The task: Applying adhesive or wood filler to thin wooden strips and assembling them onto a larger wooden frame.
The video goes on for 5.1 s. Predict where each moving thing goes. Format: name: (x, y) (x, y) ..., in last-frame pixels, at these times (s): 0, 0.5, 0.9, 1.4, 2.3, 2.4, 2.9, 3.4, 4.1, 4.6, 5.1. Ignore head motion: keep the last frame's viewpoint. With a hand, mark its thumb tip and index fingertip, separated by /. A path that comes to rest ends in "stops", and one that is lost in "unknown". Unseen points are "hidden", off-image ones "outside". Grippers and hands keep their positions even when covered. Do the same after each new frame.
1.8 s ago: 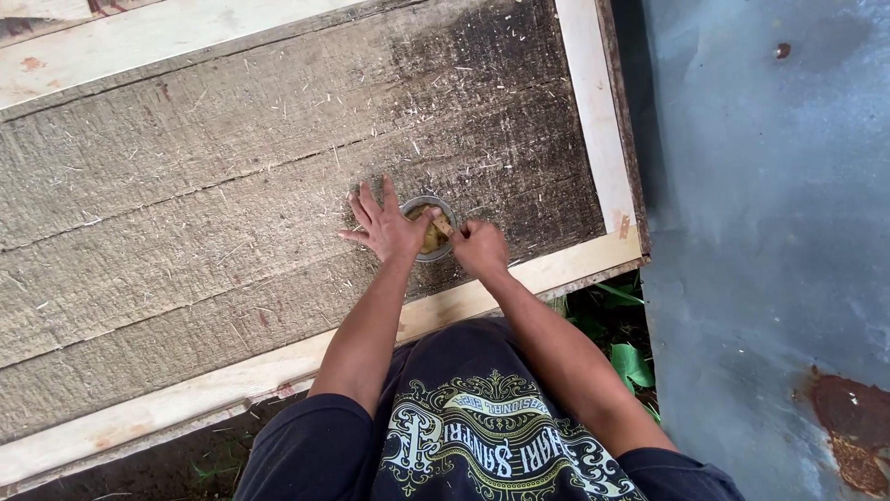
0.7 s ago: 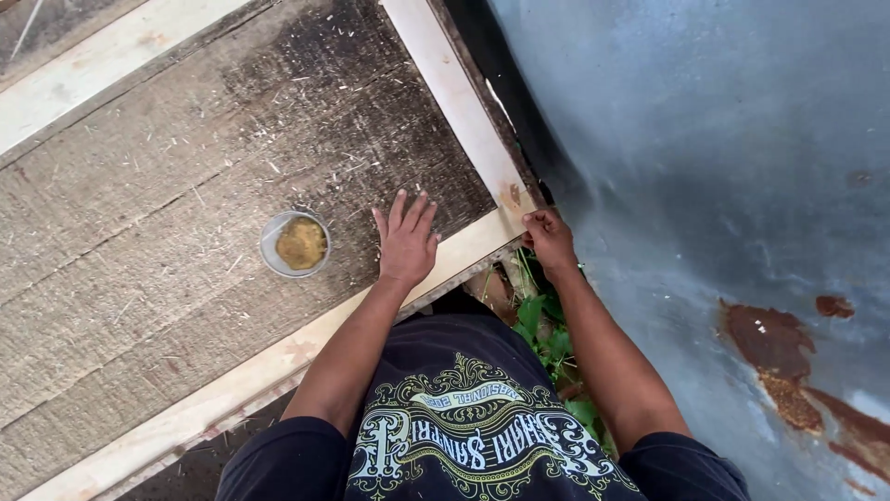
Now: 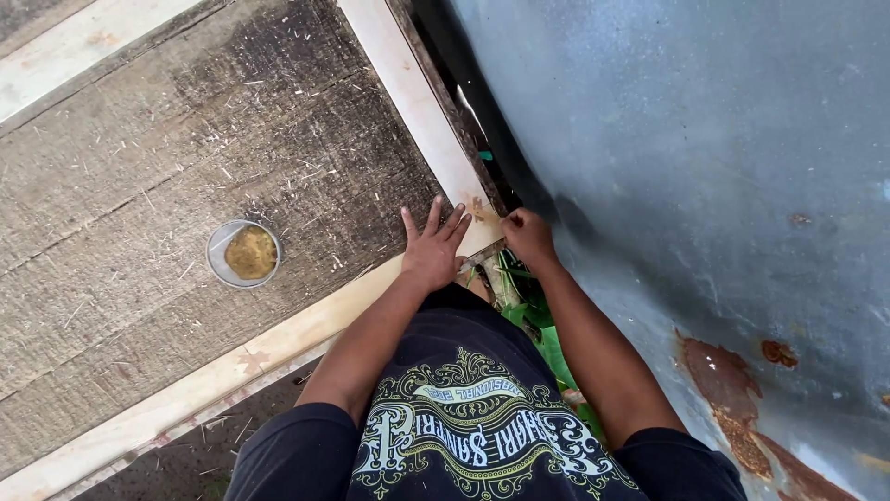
short perforated brown tape strip: (488, 214) (490, 217) (489, 217) (489, 221) (492, 217) (491, 220) (501, 230) (489, 212) (348, 222) (250, 249) (248, 241)
left hand: (464, 261)/(469, 217) (480, 262)/(482, 214) (491, 263)/(486, 213) (489, 242)/(479, 200) (488, 214)/(463, 164) (487, 215)/(463, 165) (475, 208)/(454, 172) (468, 210)/(444, 173) (332, 217)/(336, 218) (223, 253)/(220, 251) (240, 247)/(204, 228)
right hand: (506, 220)/(503, 225) (503, 221)/(506, 226) (502, 220)/(504, 225) (505, 222)/(507, 227) (497, 231)/(495, 230) (491, 235)/(492, 233) (497, 236)/(510, 234) (491, 204)/(523, 193) (363, 222)/(357, 226) (270, 244)/(281, 251) (264, 244)/(280, 245)

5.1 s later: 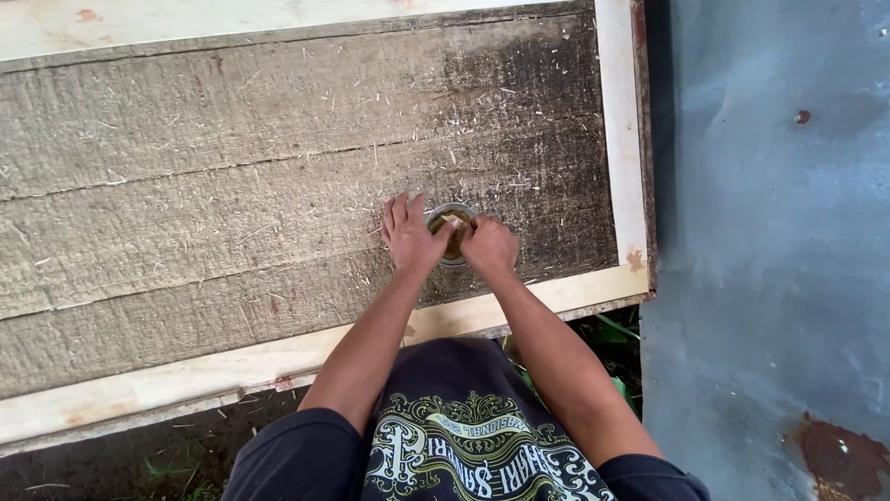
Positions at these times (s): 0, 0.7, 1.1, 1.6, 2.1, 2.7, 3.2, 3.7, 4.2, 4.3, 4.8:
short perforated brown tape strip: (455, 221) (455, 221) (457, 222) (453, 221) (449, 219) (490, 209) (614, 69) outside outside outside outside
left hand: (453, 226)/(424, 196) (446, 219)/(436, 207) (445, 218)/(435, 207) (442, 217)/(432, 210) (440, 218)/(429, 209) (448, 202)/(434, 192) (578, 94)/(577, 63) (621, 33)/outside (628, 31)/outside (635, 33)/outside (635, 26)/outside
right hand: (467, 229)/(470, 233) (462, 224)/(479, 232) (470, 228)/(477, 226) (469, 222)/(477, 222) (462, 228)/(467, 218) (483, 208)/(485, 209) (612, 86)/(613, 91) (620, 1)/(619, 7) outside outside/(623, 1) outside

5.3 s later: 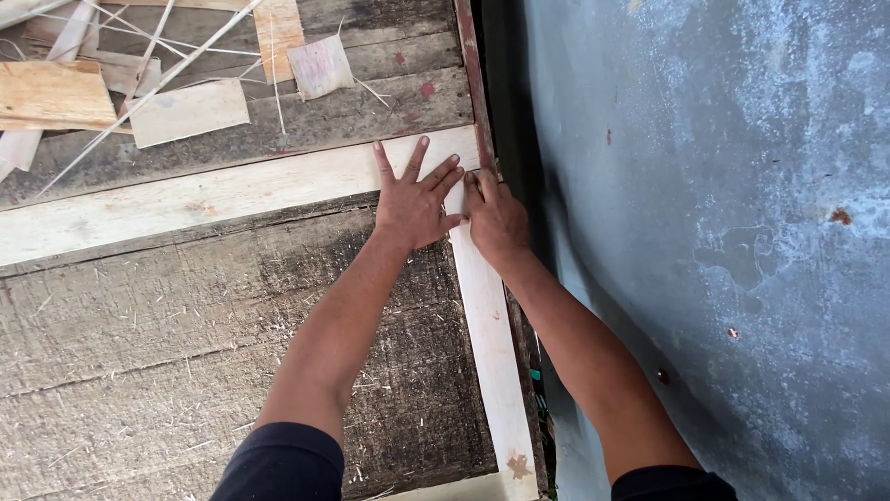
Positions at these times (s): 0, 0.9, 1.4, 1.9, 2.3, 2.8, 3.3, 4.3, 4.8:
small plastic cup with yellow-brown adhesive: (252, 460) (252, 460) (252, 460) (252, 460) (252, 460) (252, 460) (252, 460) (252, 460) (274, 456)
short perforated brown tape strip: (470, 175) (456, 175) (449, 173) (455, 174) stops
left hand: (465, 218)/(460, 169) (458, 215)/(439, 163) (456, 217)/(431, 162) (457, 218)/(443, 157) (457, 216)/(451, 169) (454, 219)/(444, 174) (456, 374)/(453, 322) outside/(364, 486) outside
right hand: (469, 207)/(468, 176) (462, 204)/(454, 174) (457, 208)/(456, 172) (462, 208)/(457, 171) (461, 206)/(460, 174) (469, 220)/(464, 187) (489, 329)/(481, 300) (416, 493)/(416, 461) (309, 462)/(336, 434)

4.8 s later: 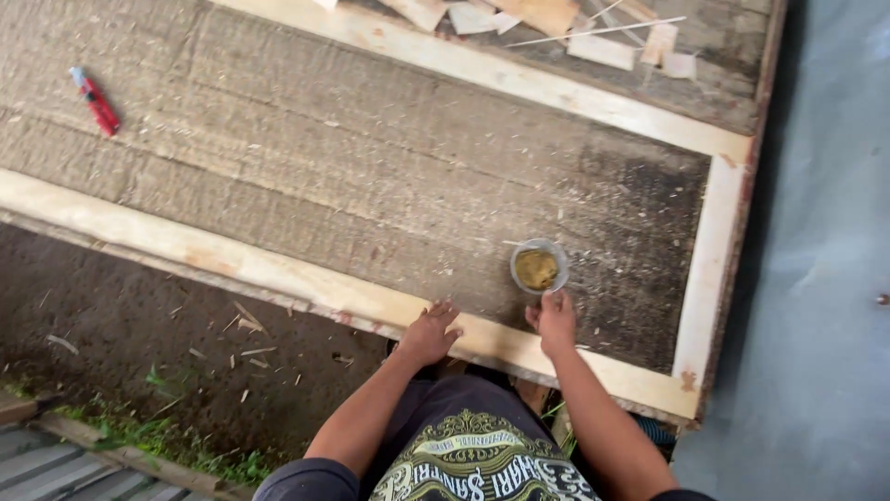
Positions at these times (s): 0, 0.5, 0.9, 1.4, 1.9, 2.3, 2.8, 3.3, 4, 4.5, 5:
small plastic cup with yellow-brown adhesive: (538, 267) (438, 246) (377, 198) (369, 191) stops
left hand: (459, 332)/(458, 311) (366, 326)/(361, 302) (279, 305)/(275, 285) (132, 252)/(131, 237) (5, 212)/(15, 202) outside outside outside outside outside outside
right hand: (548, 292)/(560, 290) (452, 264)/(456, 262) (386, 211)/(387, 220) (240, 191)/(241, 193) (164, 169)/(161, 170) (37, 146)/(33, 147) outside outside outside outside outside

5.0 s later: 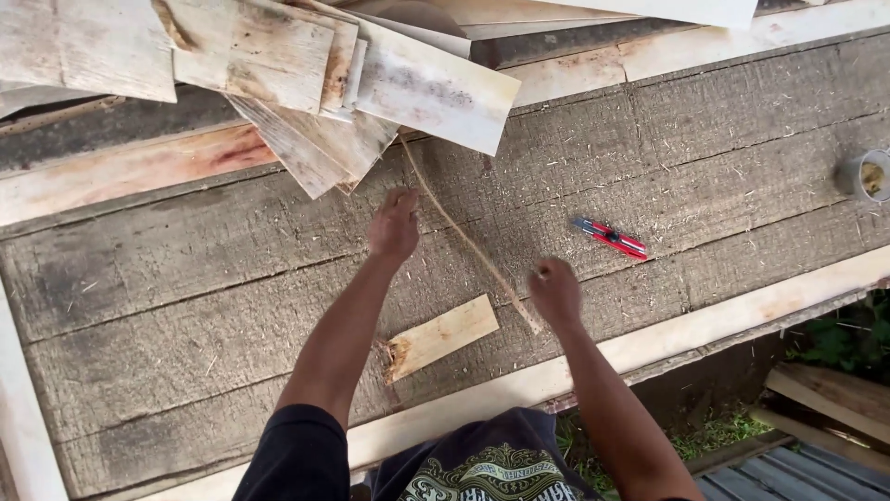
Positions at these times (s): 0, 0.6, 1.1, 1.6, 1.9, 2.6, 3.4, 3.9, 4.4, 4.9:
small plastic cup with yellow-brown adhesive: (872, 175) (872, 175) (872, 175) (872, 175) (872, 175) (872, 175) (872, 175) (872, 175) (863, 170) outside
long perforated brown tape strip: (466, 239) (409, 172) (440, 186) (528, 289) (512, 268) (651, 312) (839, 299) outside outside outside
left hand: (412, 216)/(420, 193) (412, 186)/(412, 184) (412, 167)/(412, 165) (442, 215)/(429, 174) (502, 254)/(509, 250) (647, 286)/(639, 283) (823, 237)/(824, 235) (853, 200)/(820, 201) (847, 189)/(829, 191) outside
right hand: (531, 275)/(534, 264) (419, 191)/(421, 190) (435, 182)/(432, 180) (476, 227)/(480, 220) (510, 251)/(512, 248) (642, 316)/(638, 310) (834, 316)/(824, 313) outside outside outside

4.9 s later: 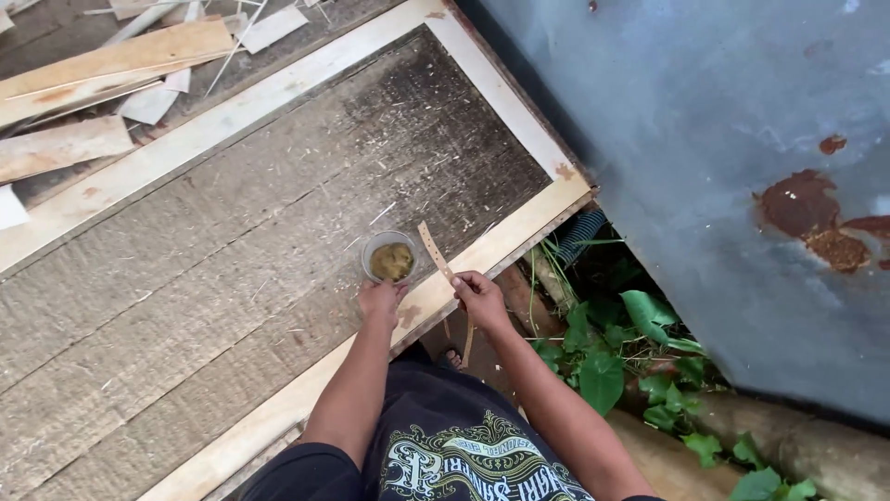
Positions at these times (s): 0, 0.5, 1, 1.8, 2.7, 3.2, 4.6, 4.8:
small plastic cup with yellow-brown adhesive: (389, 257) (445, 183) (458, 158) stops
long perforated brown tape strip: (449, 274) (474, 203) (437, 176) (466, 106) (457, 71) (441, 42) (485, 164) (484, 164)
left hand: (389, 279)/(386, 281) (450, 206)/(442, 208) (389, 213)/(385, 209) (429, 111)/(428, 106) (431, 71)/(428, 69) (386, 11)/outside (492, 149)/(471, 132) (491, 154)/(470, 138)
right hand: (456, 280)/(453, 279) (482, 209)/(479, 209) (443, 175)/(440, 176) (468, 103)/(464, 108) (457, 68)/(455, 72) (441, 38)/(439, 40) (489, 163)/(489, 172) (489, 162)/(488, 172)

